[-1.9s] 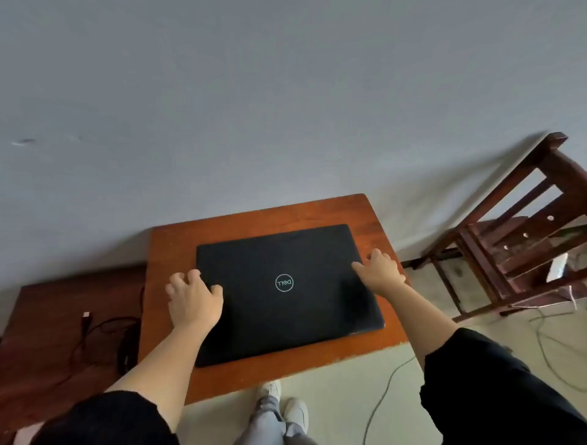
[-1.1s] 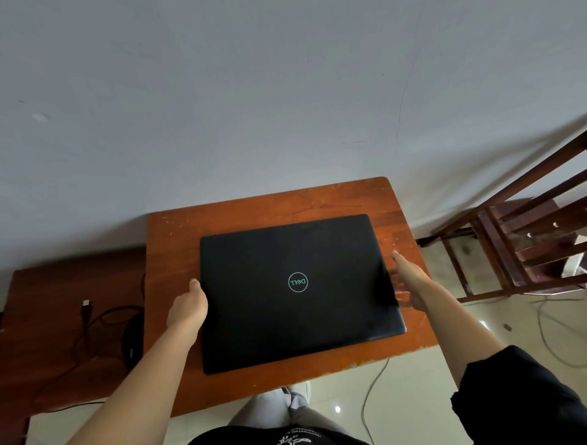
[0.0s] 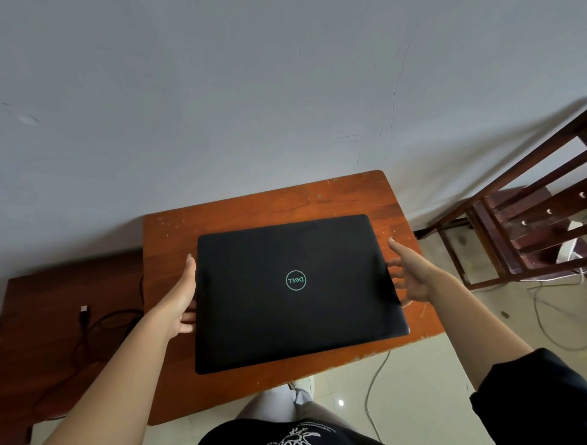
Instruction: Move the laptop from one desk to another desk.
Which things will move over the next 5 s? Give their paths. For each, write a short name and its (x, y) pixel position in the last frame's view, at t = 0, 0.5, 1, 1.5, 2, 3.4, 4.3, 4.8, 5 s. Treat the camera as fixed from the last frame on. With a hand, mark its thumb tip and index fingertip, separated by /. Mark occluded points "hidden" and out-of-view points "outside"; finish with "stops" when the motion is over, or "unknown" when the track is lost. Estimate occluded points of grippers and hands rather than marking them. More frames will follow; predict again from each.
black Dell laptop: (296, 290) (318, 289) (415, 314) outside outside outside outside outside outside
left hand: (195, 256)/(199, 285) (249, 267)/(220, 259) (363, 263)/(327, 244) outside/(548, 322) outside outside outside outside outside
right hand: (384, 240)/(382, 265) (397, 273)/(403, 280) (517, 330)/(511, 343) outside outside outside outside outside outside

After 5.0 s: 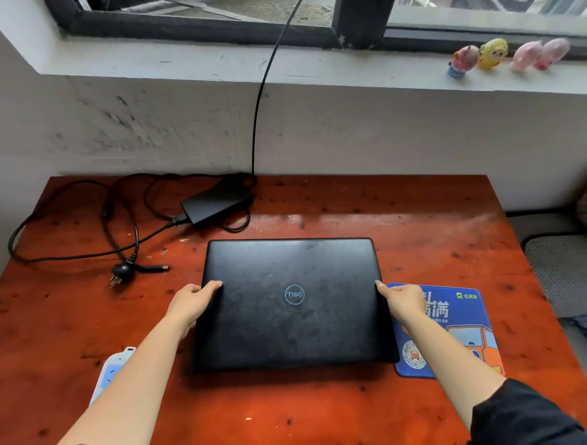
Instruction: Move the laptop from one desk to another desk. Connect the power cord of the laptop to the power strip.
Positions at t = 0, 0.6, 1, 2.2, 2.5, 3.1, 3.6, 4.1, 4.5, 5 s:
black Dell laptop: (294, 302) (295, 305) (294, 307) (273, 300) stops
left hand: (221, 278)/(210, 293) (225, 292)/(200, 296) (224, 295)/(201, 295) (208, 288)/(198, 287) (211, 284)/(203, 286) (212, 284)/(204, 288) (211, 284)/(204, 287) (213, 285)/(205, 289) (166, 263)/(183, 273) (178, 242)/(182, 258)
right hand: (378, 284)/(400, 300) (362, 293)/(381, 304) (308, 288)/(327, 271) (174, 256)/(181, 254) (183, 253)/(194, 245) (192, 255)/(199, 249) (194, 266)/(203, 256) (192, 260)/(197, 253) (196, 261)/(202, 254) (215, 251)/(226, 241)

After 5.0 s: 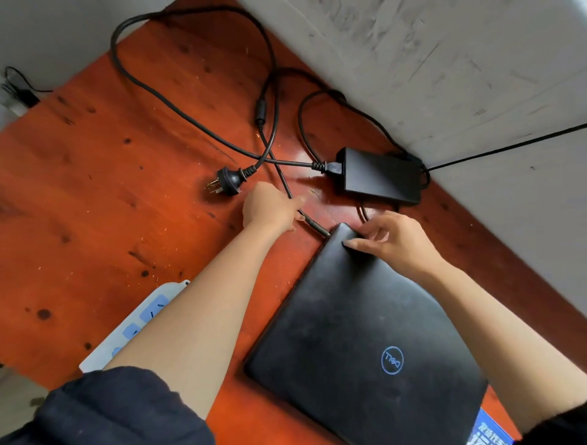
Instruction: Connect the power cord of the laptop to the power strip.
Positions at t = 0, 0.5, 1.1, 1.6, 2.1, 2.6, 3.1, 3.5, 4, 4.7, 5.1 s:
black laptop charger with power cord: (268, 161) (277, 162) (270, 162) (263, 159) (254, 167) (221, 321) (186, 289) (153, 269) (118, 272) (66, 304) (55, 329)
left hand: (305, 192)/(296, 212) (313, 193)/(302, 213) (319, 197)/(299, 226) (254, 170)/(216, 163) (250, 197)/(238, 194) (212, 353)/(196, 322) (147, 368)/(120, 336) (144, 364)/(108, 320) (142, 368)/(102, 321) (144, 365)/(108, 323) (140, 365)/(101, 320)
right hand: (345, 241)/(360, 236) (350, 242)/(361, 246) (348, 241)/(358, 239) (313, 257)/(345, 227) (312, 282)/(349, 246) (188, 310)/(206, 323) (177, 279)/(188, 298) (168, 289)/(183, 283) (162, 281)/(165, 283) (138, 303)/(145, 284) (141, 319)/(161, 329)

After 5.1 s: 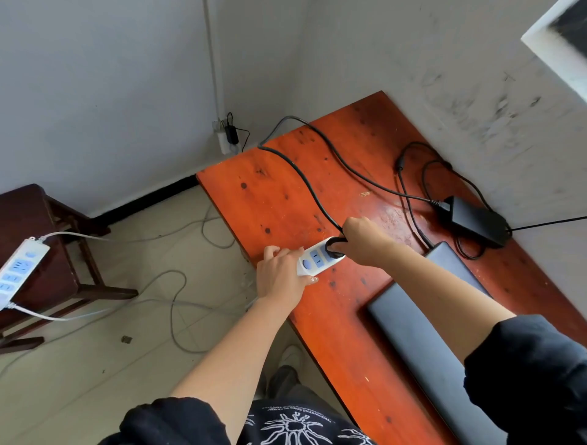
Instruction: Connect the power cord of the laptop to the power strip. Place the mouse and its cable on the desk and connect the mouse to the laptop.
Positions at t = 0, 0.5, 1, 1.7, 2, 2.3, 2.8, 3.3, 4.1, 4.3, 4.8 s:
black laptop charger with power cord: (328, 217) (324, 222) (329, 226) (331, 227) (336, 225) (338, 225) (318, 235) (318, 234) (330, 200) (330, 200) hidden
left hand: (317, 273)/(299, 242) (317, 274)/(300, 244) (316, 274)/(301, 245) (317, 275)/(303, 249) (316, 275)/(303, 251) (317, 273)/(303, 246) (316, 272)/(301, 244) (317, 272)/(301, 243) (139, 344)/(132, 327) outside outside
right hand: (332, 243)/(352, 245) (330, 241)/(349, 245) (333, 243)/(352, 252) (335, 242)/(352, 252) (334, 239)/(354, 246) (334, 238)/(353, 247) (331, 245)/(346, 250) (329, 245)/(341, 251) (198, 317)/(208, 298) (41, 373)/(53, 341) outside

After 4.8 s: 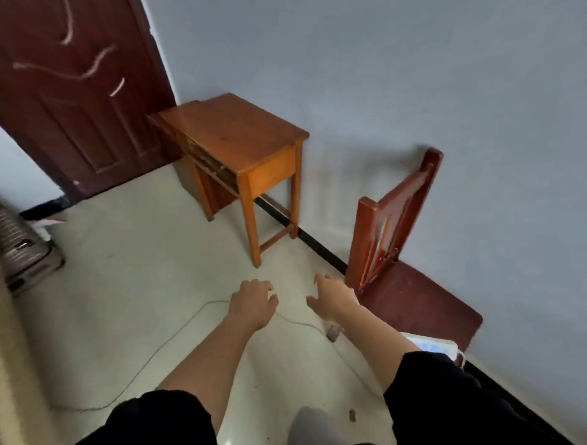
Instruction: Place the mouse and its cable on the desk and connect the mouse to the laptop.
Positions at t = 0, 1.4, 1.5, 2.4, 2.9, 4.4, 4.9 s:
black wired mouse: hidden (175, 112) (175, 112) (190, 124) (184, 123) (162, 134) (182, 256)
left hand: (276, 291)/(271, 283) (133, 93)/(135, 96) (140, 95)/(143, 97) (180, 115)/(176, 118) (174, 111)/(172, 111) (201, 67)/(199, 71) (283, 138)/(282, 137)
right hand: (307, 294)/(316, 280) (157, 95)/(163, 95) (164, 96)/(170, 95) (184, 120)/(194, 127) (180, 118)/(190, 126) (162, 136)/(178, 143) (186, 255)/(186, 279)

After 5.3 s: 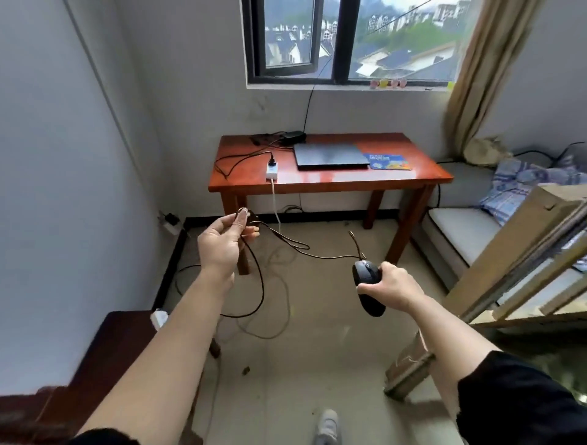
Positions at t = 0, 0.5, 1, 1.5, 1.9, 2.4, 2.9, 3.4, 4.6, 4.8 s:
black wired mouse: (369, 286) (377, 179) (378, 146) (389, 135) (388, 135) (385, 155) stops
left hand: (244, 215)/(245, 216) (323, 155)/(323, 154) (339, 118)/(338, 120) (352, 96)/(350, 98) (355, 93)/(354, 93) (351, 123)/(349, 121) (347, 123)/(342, 123) (332, 127)/(331, 127) (287, 143)/(286, 144) (287, 147)/(286, 149)
right hand: (358, 287)/(376, 281) (369, 177)/(380, 177) (372, 143)/(381, 144) (385, 133)/(392, 135) (384, 134)/(390, 136) (378, 152)/(390, 151) (362, 135)/(364, 133) (338, 119)/(330, 118) (303, 143)/(303, 145) (300, 146)/(300, 144)

